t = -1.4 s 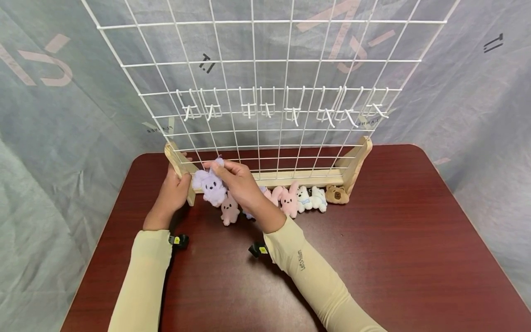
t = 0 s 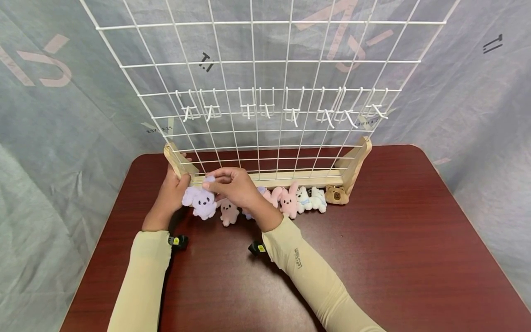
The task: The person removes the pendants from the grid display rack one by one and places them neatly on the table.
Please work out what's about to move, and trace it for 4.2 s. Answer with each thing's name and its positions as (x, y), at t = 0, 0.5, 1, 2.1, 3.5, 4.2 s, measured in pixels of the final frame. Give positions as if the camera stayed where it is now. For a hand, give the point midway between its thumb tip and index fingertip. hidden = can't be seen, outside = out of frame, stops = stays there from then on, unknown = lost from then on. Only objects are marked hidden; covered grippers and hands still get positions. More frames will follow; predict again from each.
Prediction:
right hand: (205, 182) (207, 186) (208, 189) (210, 197) (219, 189) (221, 192)

